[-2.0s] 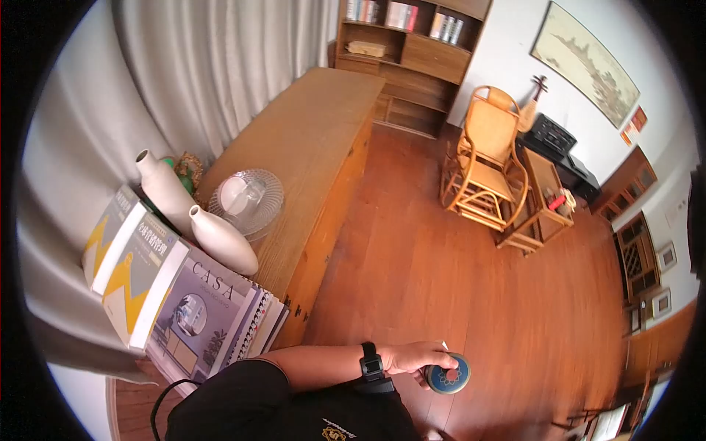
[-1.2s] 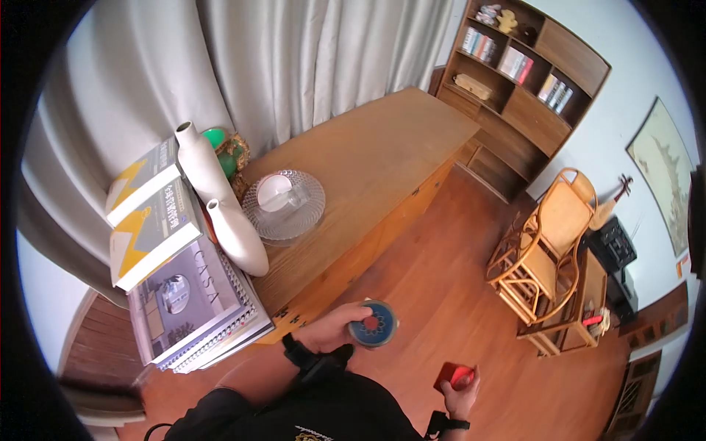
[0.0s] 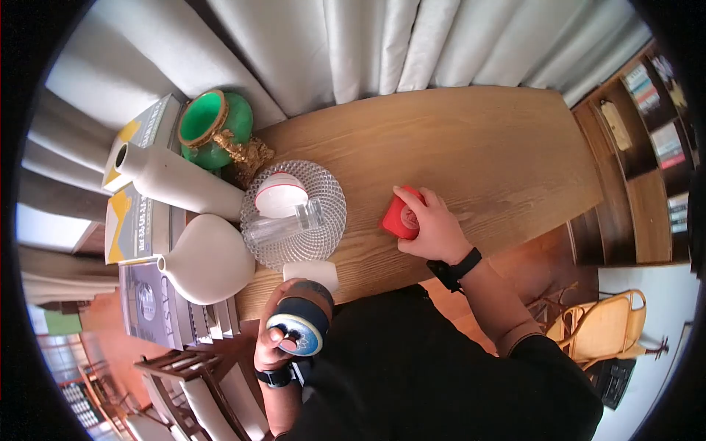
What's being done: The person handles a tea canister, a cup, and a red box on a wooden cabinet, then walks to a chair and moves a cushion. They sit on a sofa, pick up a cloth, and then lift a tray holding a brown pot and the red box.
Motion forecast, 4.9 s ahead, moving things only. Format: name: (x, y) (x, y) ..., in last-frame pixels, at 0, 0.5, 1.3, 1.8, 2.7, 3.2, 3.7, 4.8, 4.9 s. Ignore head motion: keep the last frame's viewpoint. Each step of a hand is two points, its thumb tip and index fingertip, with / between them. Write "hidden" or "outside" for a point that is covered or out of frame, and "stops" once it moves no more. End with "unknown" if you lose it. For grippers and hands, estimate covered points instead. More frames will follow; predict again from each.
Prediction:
blue ceramic tea canister: (304, 311) (307, 301) (304, 297) (268, 269) (266, 251) (266, 254) (264, 256) (260, 262) (259, 261)
blue lid with red knob: (295, 335) (301, 323) (303, 314) (274, 279) (278, 256) (276, 260) (266, 266) (248, 274) (246, 274)
small white cup: (311, 275) (311, 265) (342, 226) (333, 201) (329, 204) (328, 203) (326, 202) (325, 214) (321, 216)
small red box: (405, 214) (396, 210) (380, 228) stops
left hand: (281, 330)/(305, 286) (282, 318)/(304, 274) (280, 314)/(296, 253) (255, 281)/(255, 248) (264, 254)/(258, 234) (258, 260)/(256, 234) (247, 268)/(259, 238) (226, 273)/(254, 246) (225, 274)/(253, 246)
right hand: (406, 241)/(401, 188) (402, 237)/(390, 182) (357, 253)/(338, 203) (348, 216)/(323, 180) (344, 223)/(318, 186) (338, 223)/(321, 184) (333, 219)/(321, 184) (333, 226)/(322, 195) (330, 232)/(318, 198)

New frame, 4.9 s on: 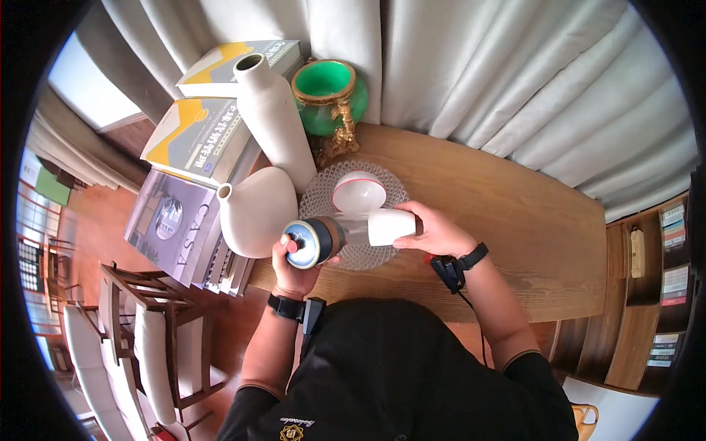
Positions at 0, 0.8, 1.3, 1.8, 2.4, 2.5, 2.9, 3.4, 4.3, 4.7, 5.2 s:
blue ceramic tea canister: (319, 239) (317, 228) (319, 222) (323, 219) (320, 225) (323, 233) (327, 255) (340, 242) (356, 247) (356, 246) (339, 244)
blue lid with red knob: (300, 245) (300, 228) (303, 219) (311, 216) (316, 222) (322, 232) (344, 262) (361, 254) (379, 251) (378, 252) (391, 248)
small white cup: (390, 226) (383, 223) (381, 221) (380, 218) (378, 217) (379, 218) (378, 217) (379, 211) stops
clear glass bottle: (354, 228) (350, 226) (350, 225) (351, 223) (349, 221) (350, 220) (333, 214) stops
left hand: (280, 235)/(317, 222) (282, 218)/(315, 213) (282, 208)/(318, 204) (289, 205)/(319, 203) (296, 212)/(316, 207) (304, 223)/(314, 214) (337, 256)/(311, 234) (367, 251)/(319, 223) (374, 252)/(328, 227) (373, 264)/(327, 223) (348, 254)/(315, 225)
right hand: (395, 244)/(394, 209) (389, 234)/(388, 205) (386, 236)/(386, 205) (386, 237)/(387, 202) (384, 234)/(386, 201) (384, 234)/(387, 201) (387, 242)/(391, 197) (363, 282)/(350, 229) (369, 273)/(359, 230) (368, 272)/(360, 228) (384, 267)/(380, 215)

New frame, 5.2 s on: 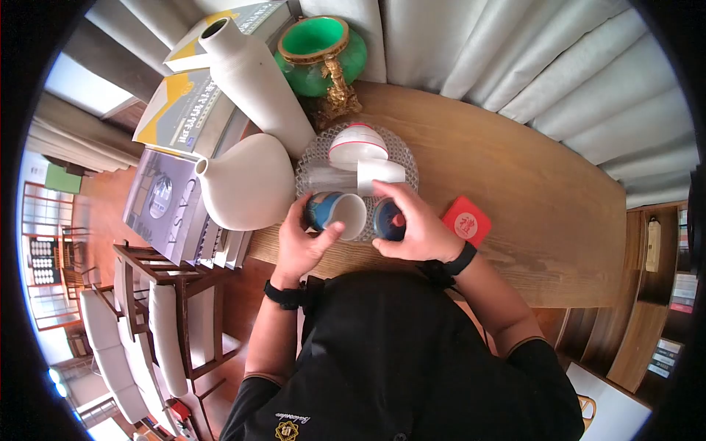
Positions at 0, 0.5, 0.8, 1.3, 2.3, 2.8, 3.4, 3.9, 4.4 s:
blue ceramic tea canister: (334, 214) (326, 219) (326, 230) (347, 245) (349, 236) (345, 223) (344, 224) (362, 237) (363, 239)
blue lid with red knob: (389, 220) (421, 188) (427, 197) (387, 232) (395, 240) (406, 225) (410, 221) (400, 229) (404, 237)
left hand: (342, 226)/(310, 193) (284, 209)/(325, 204) (279, 202)/(329, 211) (345, 249)/(341, 213) (350, 265)/(347, 205) (353, 259)/(327, 193) (356, 258)/(321, 198) (367, 273)/(347, 218) (366, 277)/(353, 218)
right hand: (381, 241)/(377, 183) (414, 203)/(409, 162) (420, 197)/(409, 162) (364, 239)/(368, 223) (373, 245)/(367, 231) (377, 249)/(389, 209) (403, 217)/(399, 191) (370, 235)/(375, 215) (373, 234)/(372, 226)

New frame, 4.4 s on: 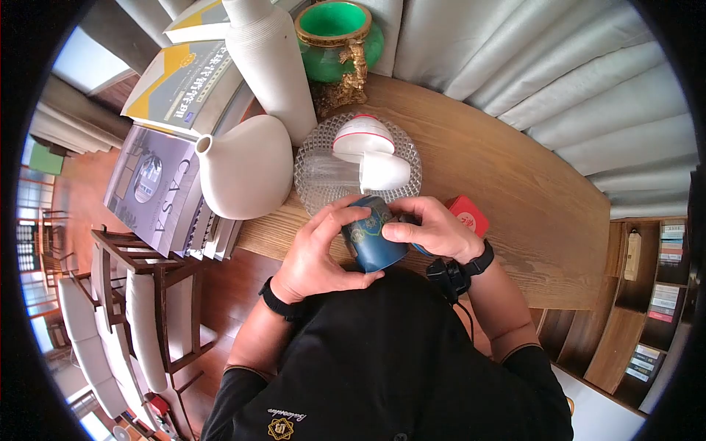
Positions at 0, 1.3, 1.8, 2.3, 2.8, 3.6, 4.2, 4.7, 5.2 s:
blue ceramic tea canister: (374, 234) (370, 226) (371, 227) (373, 227) (373, 228) (349, 221) (356, 228) (355, 208) (354, 207)
blue lid with red knob: (415, 234) (420, 240) (422, 237) (425, 240) (424, 236) (425, 242) (430, 235) (427, 228) (415, 224)
left hand: (375, 273)/(369, 212) (369, 275)/(348, 196) (369, 274)/(346, 200) (368, 273)/(345, 197) (365, 278)/(347, 198) (316, 212)/(334, 204) (336, 230)/(335, 199) (365, 251)/(324, 184) (364, 249)/(322, 185)
right hand: (386, 230)/(379, 221) (397, 213)/(373, 217) (397, 211)/(372, 211) (400, 206)/(379, 218) (393, 205)/(368, 214) (402, 204)/(390, 192) (417, 196)/(402, 196) (399, 231)/(405, 207) (383, 238)/(392, 202)

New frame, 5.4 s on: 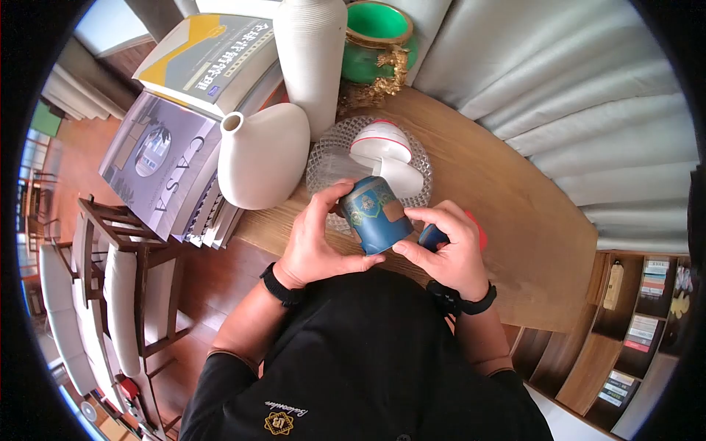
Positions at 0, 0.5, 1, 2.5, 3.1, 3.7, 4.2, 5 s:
blue ceramic tea canister: (375, 214) (370, 214) (367, 210) (359, 203) (363, 213) (354, 211) stops
blue lid with red knob: (432, 237) (422, 240) (419, 237) (432, 223) (400, 211) (404, 217) (404, 205) (383, 207)
left hand: (377, 258)/(349, 186) (368, 254)/(348, 183) (363, 249)/(345, 182) (343, 204)/(336, 177) (361, 215)/(345, 190) (360, 216)/(333, 187) (368, 212)/(333, 189) (369, 203)/(332, 189)
right hand: (398, 247)/(413, 212) (389, 247)/(405, 215) (386, 244)/(403, 211) (449, 211)/(434, 176) (400, 208)/(402, 177) (401, 210)/(408, 186) (387, 210)/(406, 189) (387, 231)/(387, 206)

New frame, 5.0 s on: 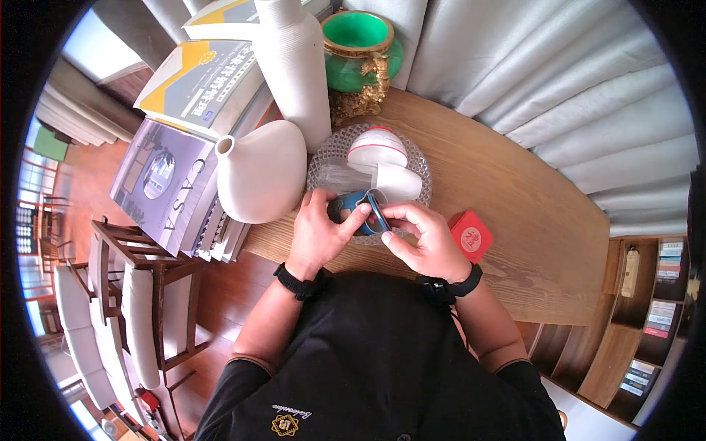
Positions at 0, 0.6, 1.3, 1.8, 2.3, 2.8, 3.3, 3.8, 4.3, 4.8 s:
blue ceramic tea canister: (353, 213) (356, 212) (358, 213) (359, 214) (361, 218) stops
blue lid with red knob: (378, 213) (377, 212) (387, 213) (386, 208) (382, 220) (390, 221) (393, 221) (394, 219) stops
left hand: (367, 210)/(331, 198) (364, 219)/(332, 197) (362, 240)/(347, 191) (362, 241)/(346, 191) (358, 242)/(352, 190) (358, 242)/(360, 190) (356, 248)/(355, 194) (354, 246)/(346, 191) (346, 249)/(335, 199) (343, 249)/(333, 201)
right hand: (384, 236)/(382, 211) (382, 237)/(382, 216) (393, 238)/(391, 223) (403, 203)/(395, 192) (398, 214)/(392, 198) (406, 217)/(394, 204) (408, 220)/(398, 206) (407, 223)/(402, 207) (417, 225)/(413, 202) (435, 231)/(439, 204)

